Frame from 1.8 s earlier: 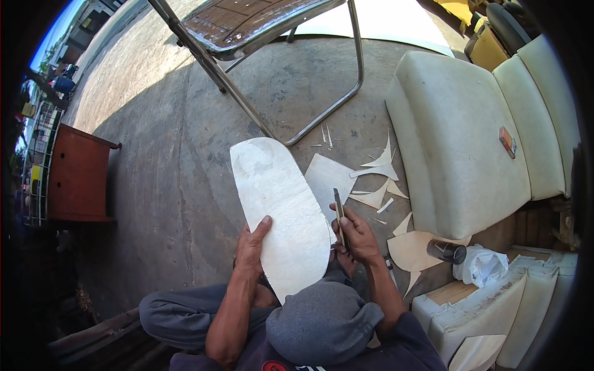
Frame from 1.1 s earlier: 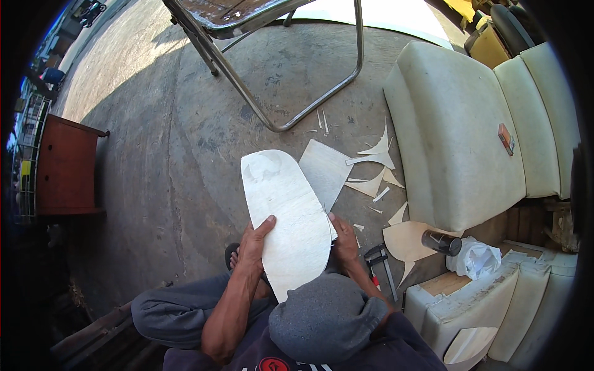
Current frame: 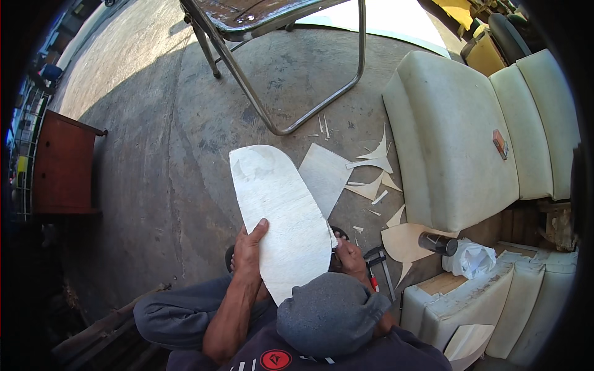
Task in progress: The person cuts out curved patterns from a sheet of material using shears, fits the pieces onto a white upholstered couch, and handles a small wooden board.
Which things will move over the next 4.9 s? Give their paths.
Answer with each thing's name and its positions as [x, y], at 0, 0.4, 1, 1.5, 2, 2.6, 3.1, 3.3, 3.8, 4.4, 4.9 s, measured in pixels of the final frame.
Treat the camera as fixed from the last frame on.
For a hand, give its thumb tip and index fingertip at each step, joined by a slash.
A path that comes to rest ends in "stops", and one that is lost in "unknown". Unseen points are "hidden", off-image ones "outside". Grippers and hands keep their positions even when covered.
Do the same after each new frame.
curved white plywood panel: [282, 220] [272, 216] [277, 209] [259, 211] [248, 200] [266, 185] [283, 215] [286, 224] [294, 252] stops
utility knife: hidden [340, 253] [338, 245] [336, 237] [333, 227] [367, 191] [347, 172] [333, 184] [324, 198] hidden hidden
left hand: [266, 221]/[264, 219] [252, 221]/[251, 217] [260, 215]/[258, 209] [245, 219]/[240, 213] [232, 203]/[231, 195] [289, 216]/[298, 214] [309, 133]/[290, 140] [299, 141]/[282, 153] [303, 177]/[286, 187] stops
right hand: [336, 243]/[327, 249] [344, 246]/[333, 255] [331, 221]/[321, 228] [337, 226]/[323, 238] [337, 215]/[319, 225] [351, 185]/[346, 184] [352, 141]/[341, 145] [338, 163]/[324, 169] [327, 190]/[321, 192] [326, 192]/[321, 193] [324, 196]/[319, 197]

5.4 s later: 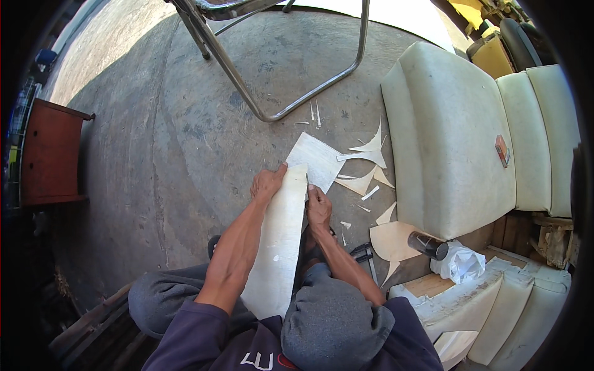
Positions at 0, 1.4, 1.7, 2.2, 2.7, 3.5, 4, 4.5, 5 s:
curved white plywood panel: [278, 243] [276, 243] [276, 243] [276, 243] [273, 243] [279, 245] [278, 247] [284, 205] [474, 133]
utility knife: hidden [307, 203] [305, 201] [305, 197] [302, 188] [311, 181] [311, 184] [328, 203] [441, 253]
rectangular plywood sheet: [316, 160] [316, 160] [316, 160] [316, 160] [316, 160] [316, 160] [316, 160] [316, 160] [292, 200]
left hand: [285, 166]/[273, 179] [283, 165]/[272, 179] [283, 166]/[273, 179] [282, 167]/[273, 179] [281, 166]/[273, 178] [288, 169]/[280, 182] [292, 169]/[287, 182] [291, 114]/[280, 123] [276, 181]/[262, 172]
right hand: [309, 189]/[305, 191] [310, 207]/[311, 196] [305, 205]/[306, 195] [304, 198]/[306, 188] [302, 191]/[305, 183] [310, 183]/[311, 175] [313, 184]/[315, 176] [310, 201]/[308, 198] [432, 239]/[428, 232]

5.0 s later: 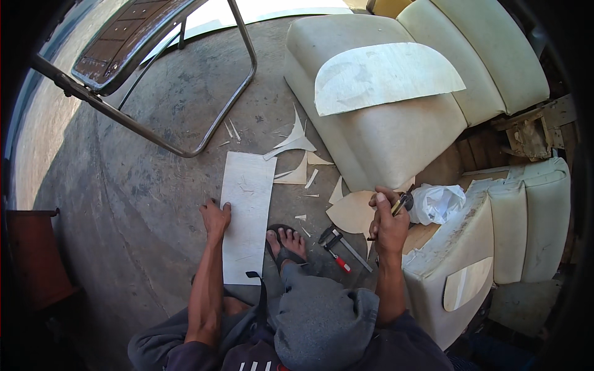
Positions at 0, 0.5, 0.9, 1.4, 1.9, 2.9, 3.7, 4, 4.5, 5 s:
utility knife: [400, 204] [365, 244] [380, 233] [382, 247] stops
rectangular plywood sheet: [246, 215] [212, 176] [215, 197] [207, 161] [213, 153] [228, 183] [228, 205] stops
curved plywood template with tape stripe: [468, 284] [468, 284] [468, 284] [468, 284] [477, 304] [341, 99] [229, 207] stops
left hand: [226, 204]/[212, 201] [185, 166]/[182, 160] [188, 168]/[190, 176] [171, 153]/[175, 151] [178, 163]/[181, 155] [217, 214]/[213, 210] [190, 241]/[181, 229] [187, 234]/[179, 223] [230, 240]/[209, 202] [237, 242]/[221, 201]
right hand: [382, 196]/[378, 191] [357, 248]/[363, 246] [377, 233]/[385, 230] [435, 257]/[460, 250] [483, 272]/[496, 263] [448, 201]/[445, 173] [258, 185]/[261, 180] [266, 191]/[268, 196] [269, 190]/[273, 196] [273, 187]/[278, 194]

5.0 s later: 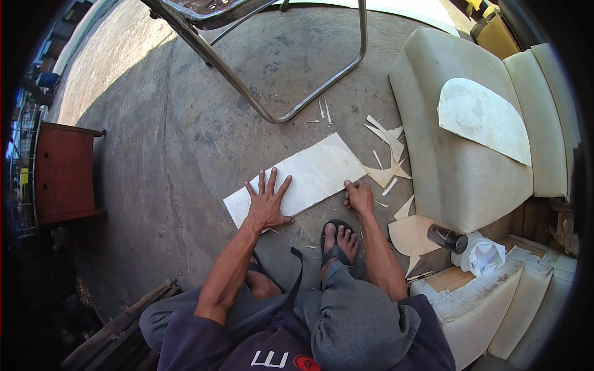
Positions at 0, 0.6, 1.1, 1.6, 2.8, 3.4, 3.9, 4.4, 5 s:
rectangular plywood sheet: [297, 184] [297, 184] [285, 182] stops
curved plywood template with tape stripe: [297, 182] [296, 184] [286, 181] [288, 182] [285, 184] [286, 181] [273, 169] [309, 178] [239, 153]
left hand: [291, 223]/[290, 177] [293, 221]/[298, 188] [270, 189]/[266, 163] [267, 175]/[265, 163] [266, 220]/[285, 181] [259, 220]/[276, 178] [207, 149]/[233, 160] [223, 203]/[234, 191] [190, 189]/[189, 175]
right hand: [346, 181]/[348, 190] [354, 179]/[363, 174] [345, 199]/[346, 174] [347, 196]/[349, 174] [347, 196]/[352, 176] [353, 191]/[368, 169] [353, 148]/[354, 136] [384, 155]/[386, 143] [321, 163]/[331, 124]

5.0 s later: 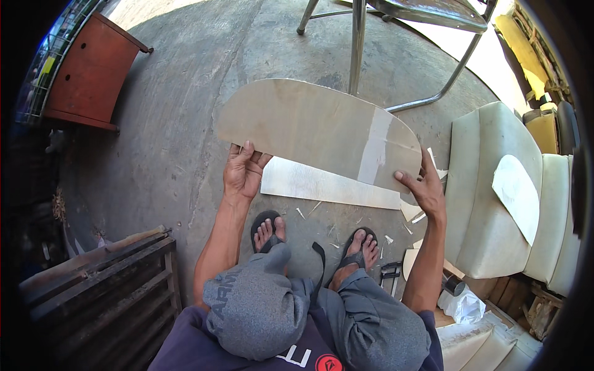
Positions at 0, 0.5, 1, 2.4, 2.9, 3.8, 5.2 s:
curved plywood template with tape stripe: [320, 130] [330, 174] [332, 176] [330, 175] [333, 175] [334, 171] [335, 177]
left hand: [250, 142]/[251, 128] [263, 184]/[259, 184] [263, 188]/[258, 186] [269, 193]/[258, 181] [271, 198]/[264, 182] [288, 198]/[289, 176] [323, 195]/[323, 187]
right hand: [396, 174]/[411, 144] [385, 191]/[394, 180] [382, 194]/[400, 185] [376, 199]/[392, 185] [377, 208]/[389, 189] [375, 206]/[383, 191] [400, 255]/[405, 249]

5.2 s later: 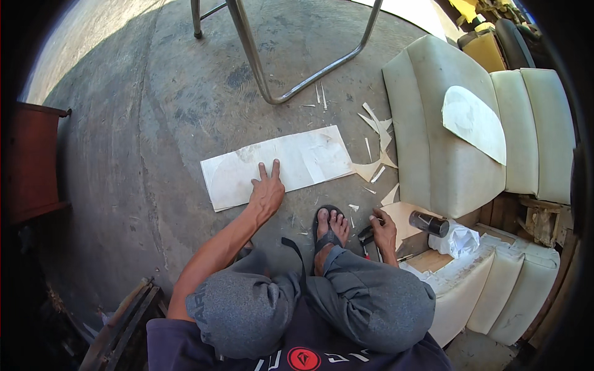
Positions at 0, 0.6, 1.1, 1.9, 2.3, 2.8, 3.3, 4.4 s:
rectangular plywood sheet: [278, 167] [278, 167] [278, 167] [278, 167] [278, 167] [273, 171] [308, 125] [291, 153]
curved plywood template with tape stripe: [278, 166] [285, 164] [279, 164] [280, 163] [277, 165] [276, 169] [315, 125] [299, 155]
left hand: [273, 189]/[271, 180] [272, 190]/[297, 169] [274, 186]/[298, 170] [284, 188]/[301, 160] [277, 180]/[274, 140] [273, 167]/[270, 141] [299, 122]/[294, 109] [280, 148]/[279, 144]
right hand: [372, 218]/[375, 210] [374, 249]/[378, 242] [337, 168]/[344, 164] [345, 167]/[349, 165] [344, 168]/[348, 165] [344, 165]/[350, 161] [351, 170]/[333, 162] [333, 177]/[323, 177]

